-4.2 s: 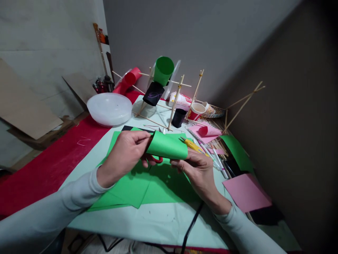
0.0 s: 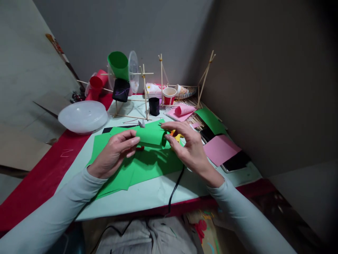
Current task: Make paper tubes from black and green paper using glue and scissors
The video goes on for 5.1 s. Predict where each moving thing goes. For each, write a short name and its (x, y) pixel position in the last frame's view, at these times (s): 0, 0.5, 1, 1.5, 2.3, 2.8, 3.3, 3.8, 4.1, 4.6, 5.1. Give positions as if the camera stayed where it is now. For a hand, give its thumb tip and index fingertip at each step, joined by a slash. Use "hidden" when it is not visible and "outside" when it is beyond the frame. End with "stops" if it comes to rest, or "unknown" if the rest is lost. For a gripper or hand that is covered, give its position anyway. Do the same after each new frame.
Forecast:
small curled green paper piece: (151, 136) (149, 146) (149, 145) (150, 141) (142, 139) (138, 148) (140, 147) (137, 153) (138, 153) (137, 155) (135, 159)
left hand: (145, 139)/(139, 138) (142, 139)/(140, 141) (143, 142)/(140, 138) (139, 139)/(137, 140) (134, 132)/(128, 134) (138, 134)/(133, 141) (134, 135)/(134, 139) (129, 135)/(134, 129) (131, 136)/(135, 130) unknown
right hand: (166, 136)/(161, 130) (167, 145)/(151, 137) (166, 147)/(150, 135) (152, 134)/(156, 141) (146, 134)/(151, 137) (147, 138)/(158, 148) (150, 137)/(158, 148) (148, 141)/(156, 151) (148, 141)/(145, 137) (147, 142)/(140, 138) (146, 144)/(139, 142)

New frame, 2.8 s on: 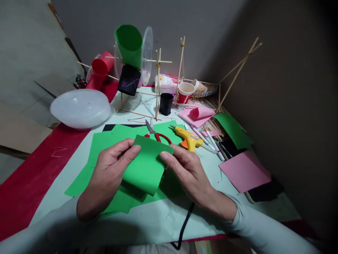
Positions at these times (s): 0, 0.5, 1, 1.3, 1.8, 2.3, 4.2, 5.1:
small curled green paper piece: (147, 164) (149, 165) (146, 173) (147, 173) (145, 174) (141, 177) hidden (107, 159)
red-handled scissors: (155, 135) (155, 135) (155, 135) (155, 135) (155, 135) (155, 135) (149, 142) (158, 162)
left hand: (149, 146)/(140, 151) (143, 146)/(142, 150) (137, 145)/(144, 138) (138, 145)/(145, 139) unknown
right hand: (160, 153)/(173, 168) (164, 152)/(174, 168) (161, 158)/(171, 173) (161, 157)/(156, 150) (159, 158)/(149, 149) (158, 162)/(148, 153) (160, 144)/(151, 135) (140, 181)/(152, 162)

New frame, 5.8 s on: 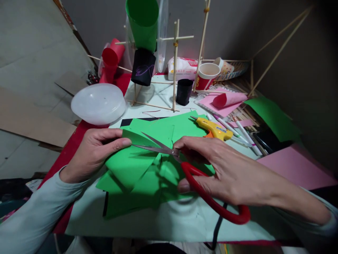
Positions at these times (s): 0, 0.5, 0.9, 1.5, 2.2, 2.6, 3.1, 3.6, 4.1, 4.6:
small curled green paper piece: (132, 159) (133, 160) (135, 160) (133, 160) (134, 161) (134, 162) (135, 162) (138, 170) (140, 173) (143, 176)
red-handled scissors: (190, 167) (190, 169) (191, 170) (191, 167) (190, 168) (190, 166) (190, 167) (186, 168) (186, 170) (184, 173)
left hand: (134, 142)/(132, 143) (133, 143)/(130, 143) (135, 142)/(132, 147) (135, 143)/(132, 147) (137, 143)/(129, 151) (136, 143)/(132, 148) (136, 144)/(128, 151) (141, 150)/(136, 155) (143, 153)/(136, 158) (148, 157)/(139, 165)
right hand: (173, 182)/(178, 162) (172, 184)/(180, 167) (174, 177)/(178, 166) (173, 179)/(177, 167) (170, 180)/(178, 169) (170, 173)/(182, 173) (174, 169)/(182, 177) (169, 176)/(178, 173) (168, 176)/(177, 177) (166, 179)/(176, 179)

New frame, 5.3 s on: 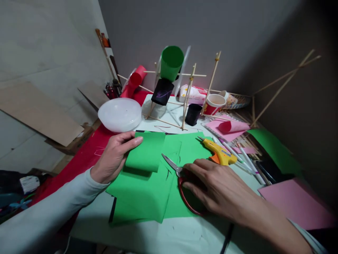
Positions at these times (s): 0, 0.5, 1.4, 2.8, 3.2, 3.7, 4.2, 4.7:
small curled green paper piece: (145, 152) (160, 159) (186, 153) (185, 167) (190, 169) (191, 172) (188, 175) (179, 176)
red-handled scissors: (184, 180) (189, 186) (204, 203) stops
left hand: (149, 140)/(143, 138) (160, 146)/(150, 141) (166, 152)/(161, 153) (163, 156)/(166, 157) (159, 164)/(175, 163) (164, 168)/(179, 166) (163, 169)/(177, 170) (161, 162)/(171, 164)
right hand: (188, 181)/(189, 180) (174, 183)/(181, 163) (207, 150)/(210, 157) (192, 164)/(204, 175) (195, 166)/(202, 177) (196, 167)/(204, 178) (201, 163)/(202, 179) (199, 161)/(198, 149)

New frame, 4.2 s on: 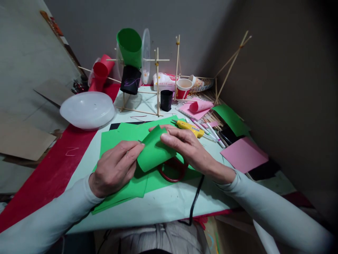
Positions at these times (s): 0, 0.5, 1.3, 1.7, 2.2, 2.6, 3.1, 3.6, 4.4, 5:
small curled green paper piece: (155, 150) (148, 153) (149, 152) (146, 163) (147, 162) (145, 158) (142, 155) (140, 144) (138, 130) (168, 100)
left hand: (136, 152)/(147, 148) (132, 145)/(141, 145) (138, 144)/(141, 143) (129, 144)/(139, 146) (131, 147)/(141, 144) (135, 142)/(139, 141) (139, 144)/(135, 136) (133, 137)/(127, 130) (135, 135)/(122, 121) (162, 115)/(161, 114)
right hand: (160, 135)/(167, 150) (159, 135)/(162, 126) (163, 137)/(165, 140) (165, 150)/(160, 148) (163, 151)/(158, 153) (163, 155)/(157, 158) (160, 151)/(155, 149) (167, 130)/(168, 123) (145, 135)/(148, 140) (177, 99)/(184, 110)

